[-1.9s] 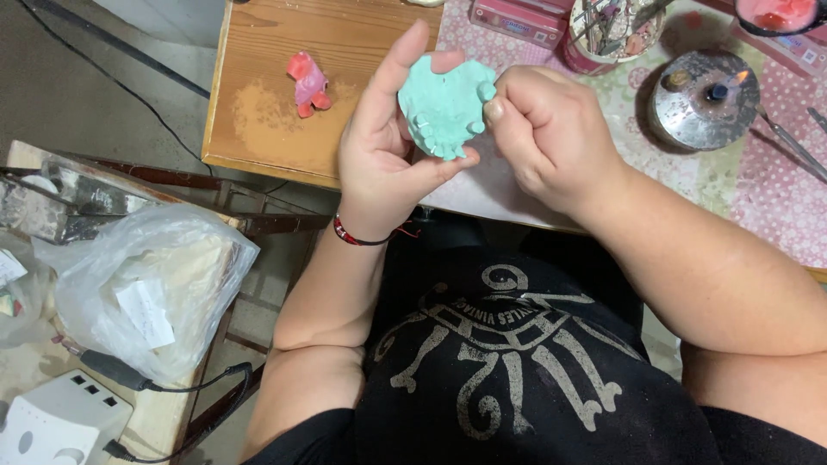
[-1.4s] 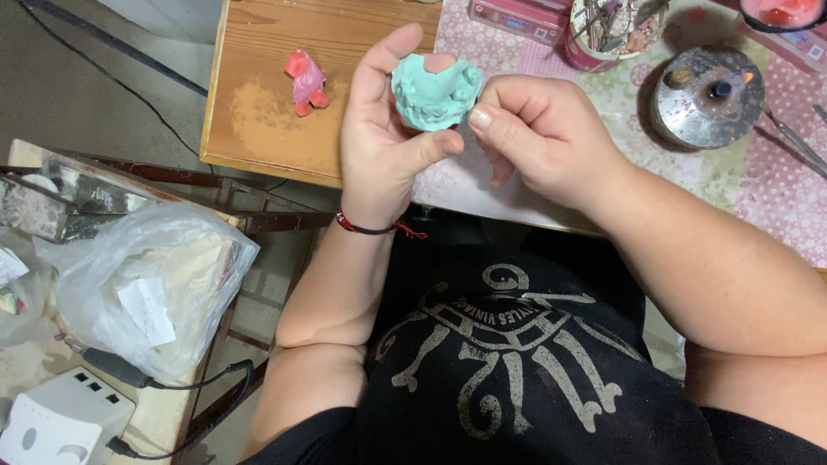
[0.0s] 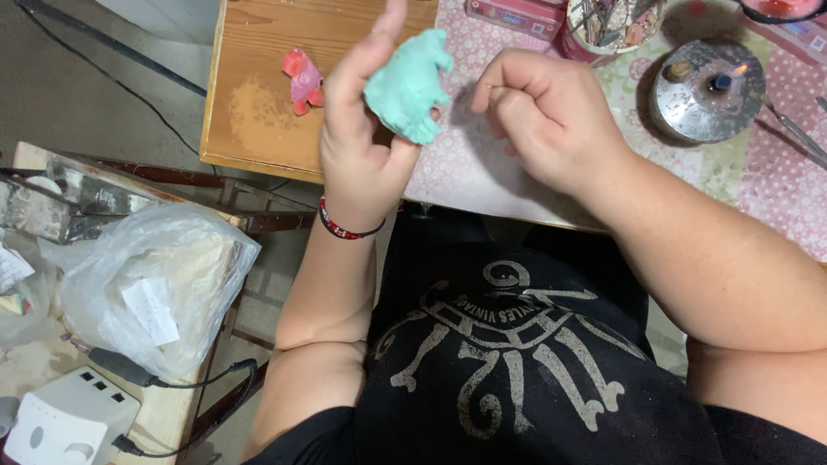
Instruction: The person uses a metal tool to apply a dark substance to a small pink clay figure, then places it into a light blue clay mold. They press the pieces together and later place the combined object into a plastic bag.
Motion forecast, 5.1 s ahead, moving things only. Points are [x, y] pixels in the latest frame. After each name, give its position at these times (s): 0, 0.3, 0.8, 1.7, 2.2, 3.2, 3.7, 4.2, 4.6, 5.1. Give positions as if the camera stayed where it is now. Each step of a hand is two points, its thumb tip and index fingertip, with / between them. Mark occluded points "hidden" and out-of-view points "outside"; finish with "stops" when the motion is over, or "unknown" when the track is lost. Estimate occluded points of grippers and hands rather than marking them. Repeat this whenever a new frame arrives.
mint green dental cast: [408, 85] [449, 105] [443, 105] [400, 160] [410, 142] [406, 139] [407, 139] [382, 145] [216, 155] [227, 154]
left hand: [432, 102]/[385, 42] [435, 98]/[451, 72] [440, 102]/[445, 72] [431, 208]/[373, 117] [446, 174]/[389, 105] [445, 171]/[388, 99] [441, 169]/[388, 100] [415, 182]/[358, 101] [173, 189]/[193, 114] [155, 168]/[216, 107]
right hand: [502, 95]/[476, 112] [458, 112]/[481, 135] [461, 113]/[477, 134] [433, 140]/[439, 46] [538, 205]/[603, 133] [460, 163]/[506, 67] [652, 243]/[747, 187] unknown

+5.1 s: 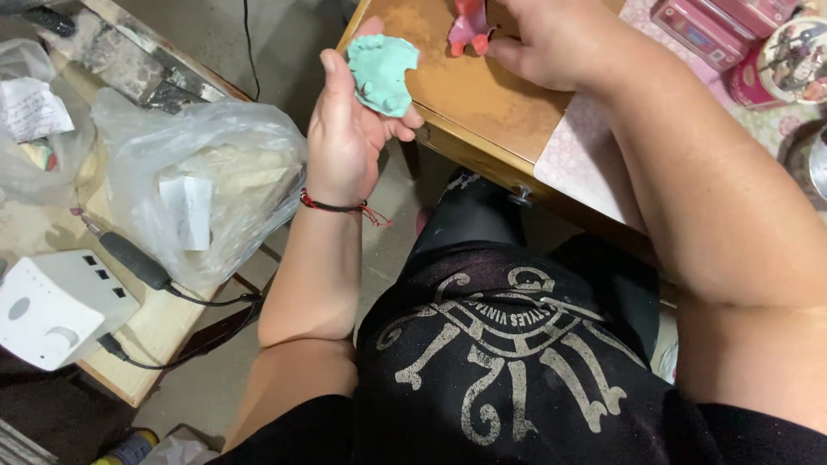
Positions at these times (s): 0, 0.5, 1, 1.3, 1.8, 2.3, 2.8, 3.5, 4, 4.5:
mint green dental cast: [382, 74] [417, 54] [448, 56] [454, 59] [449, 56] [450, 60] [444, 31] [468, 47] stops
pink and red wax bite plate: [469, 26] [453, 44] [456, 61] [458, 60] [469, 61] [470, 60] [444, 52] [461, 65] [471, 60] [475, 67]
left hand: [327, 59]/[378, 23] [361, 42]/[419, 18] [437, 50]/[445, 19] [446, 60]/[446, 19] [458, 80]/[461, 56] [458, 76]/[453, 56] [432, 55]/[423, 5] [432, 61]/[465, 19] [459, 58]/[460, 16] [456, 66]/[464, 21]
right hand: [489, 44]/[464, 25] [470, 55]/[482, 11] [455, 96]/[484, 14] [467, 65]/[464, 24] [465, 55]/[463, 18] [467, 52]/[466, 27] [463, 70]/[460, 26] [469, 73]/[469, 18] [476, 70]/[484, 23] [469, 59]/[471, 21]

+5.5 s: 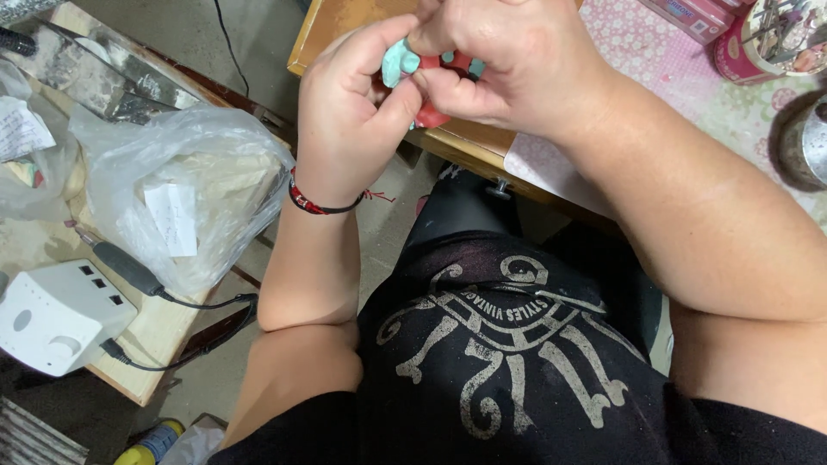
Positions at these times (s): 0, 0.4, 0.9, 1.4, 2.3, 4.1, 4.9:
mint green dental cast: [413, 63] [413, 61] [415, 56] [413, 48] [395, 35] stops
pink and red wax bite plate: [434, 75] [434, 73] [431, 69] [426, 61] [411, 35] [398, 37] [398, 37]
left hand: [414, 79]/[423, 25] [414, 75]/[421, 22] [420, 69]/[415, 13] [415, 55]/[406, 3] [402, 36]/[380, 8] [448, 63]/outside [452, 66]/outside
right hand: [412, 58]/[430, 56] [416, 56]/[434, 54] [430, 52]/[431, 43] unknown

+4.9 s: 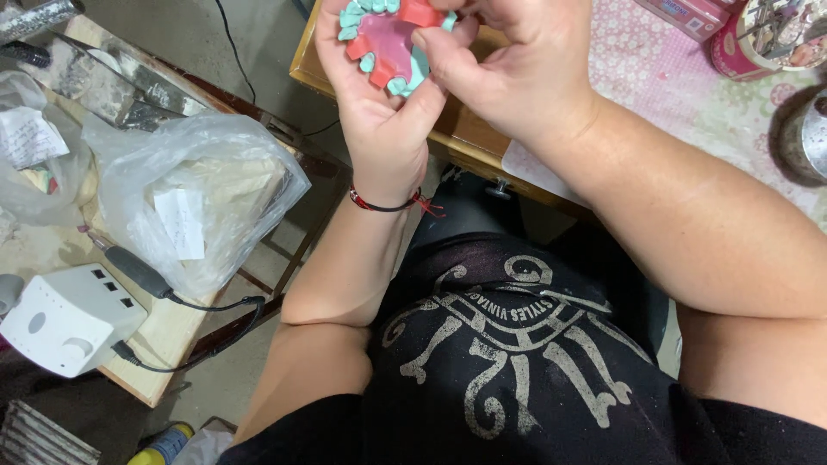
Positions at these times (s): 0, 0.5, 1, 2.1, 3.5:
mint green dental cast: [393, 41] [390, 40] [375, 35] [388, 39] [279, 25]
pink and red wax bite plate: [390, 41] [388, 40] [372, 35] [387, 36] [281, 17]
left hand: [444, 69]/outside [444, 67]/outside [428, 68]/outside [432, 70]/outside [261, 45]/outside
right hand: [428, 20]/[429, 18] [428, 16]/[423, 9] [427, 24]/[418, 5] [437, 36]/[420, 53] [398, 98]/outside

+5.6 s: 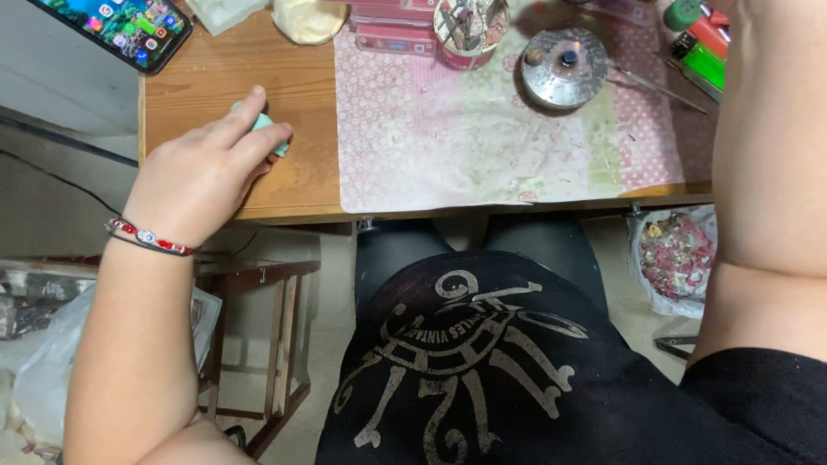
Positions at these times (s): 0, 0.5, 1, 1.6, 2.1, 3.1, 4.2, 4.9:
mint green dental cast: [265, 130] [262, 148] [229, 149] [228, 147] [229, 148] [251, 149] [252, 162] [241, 163]
pink and red wax bite plate: hidden hidden [253, 166] [258, 165] [260, 160] [267, 146] [268, 159] [262, 158]
left hand: [259, 166]/[279, 134] [262, 171]/[268, 121] [209, 161]/[229, 152] [212, 161]/[241, 157] [261, 165]/[226, 120] [179, 137]/[288, 118] [192, 157]/[285, 119] [175, 172]/[272, 110]

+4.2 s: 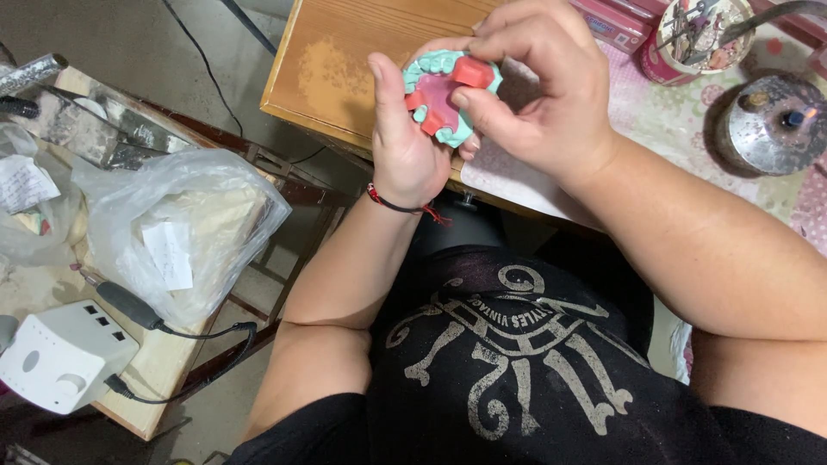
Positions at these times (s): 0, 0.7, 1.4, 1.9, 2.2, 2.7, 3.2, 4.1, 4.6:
mint green dental cast: [450, 96] [435, 92] [567, 107] [199, 250] [148, 207] [113, 252] stops
pink and red wax bite plate: [443, 96] [436, 91] [300, 185] [240, 226] [165, 192] hidden hidden hidden hidden
white paper slip: [168, 254] [168, 254] [168, 254] [168, 254] [168, 254] [168, 254] [99, 314] [132, 314] [121, 290]
translucent plastic bag: [184, 232] [184, 232] [184, 232] [184, 232] [114, 265] [104, 275] [113, 283] [183, 234] [170, 239]
left hand: [372, 62]/[473, 58] [354, 71]/[465, 42] [190, 157]/[177, 151] [140, 201]/[138, 195] [153, 244]/[103, 217] [153, 294]/[109, 260] [142, 320]/[110, 280] [197, 312]/[135, 274] [129, 312]/[73, 291]
right hand: [454, 88]/[479, 54] [436, 169]/[460, 19] [540, 126]/[538, 98] [265, 260]/[204, 214] [174, 216]/[179, 196] [196, 240]/[154, 247] [167, 276]/[157, 280] [189, 276]/[186, 287] [196, 244]/[154, 253]

